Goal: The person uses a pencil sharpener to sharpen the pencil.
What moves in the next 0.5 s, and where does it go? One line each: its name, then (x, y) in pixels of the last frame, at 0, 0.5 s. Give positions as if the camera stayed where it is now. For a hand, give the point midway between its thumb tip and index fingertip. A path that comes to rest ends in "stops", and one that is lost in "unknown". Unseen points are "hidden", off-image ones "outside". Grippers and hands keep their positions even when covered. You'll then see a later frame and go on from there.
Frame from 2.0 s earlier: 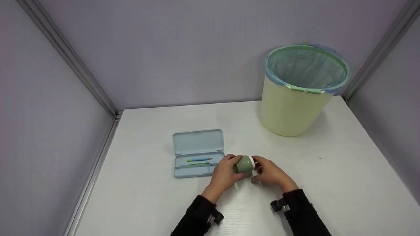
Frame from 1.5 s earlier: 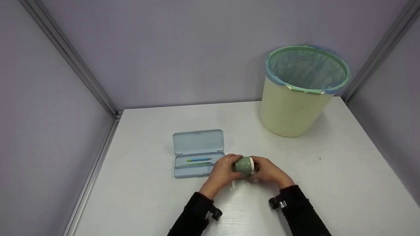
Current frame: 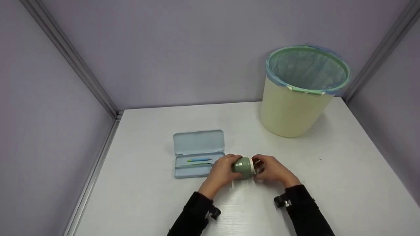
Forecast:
right hand: (253, 169) (264, 167)

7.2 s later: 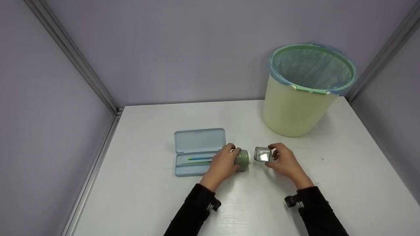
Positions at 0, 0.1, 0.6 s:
clear plastic shavings drawer: (262, 155) (262, 157) (258, 162)
right hand: (268, 154) (267, 157) (261, 162)

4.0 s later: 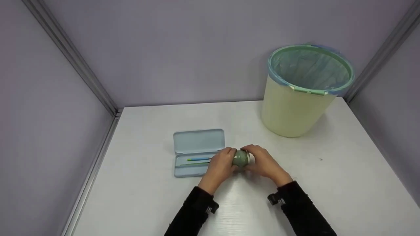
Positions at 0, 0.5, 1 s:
green pencil sharpener: (241, 159) (245, 155) (246, 150)
left hand: (237, 157) (239, 153) (241, 147)
right hand: (243, 157) (246, 153) (248, 148)

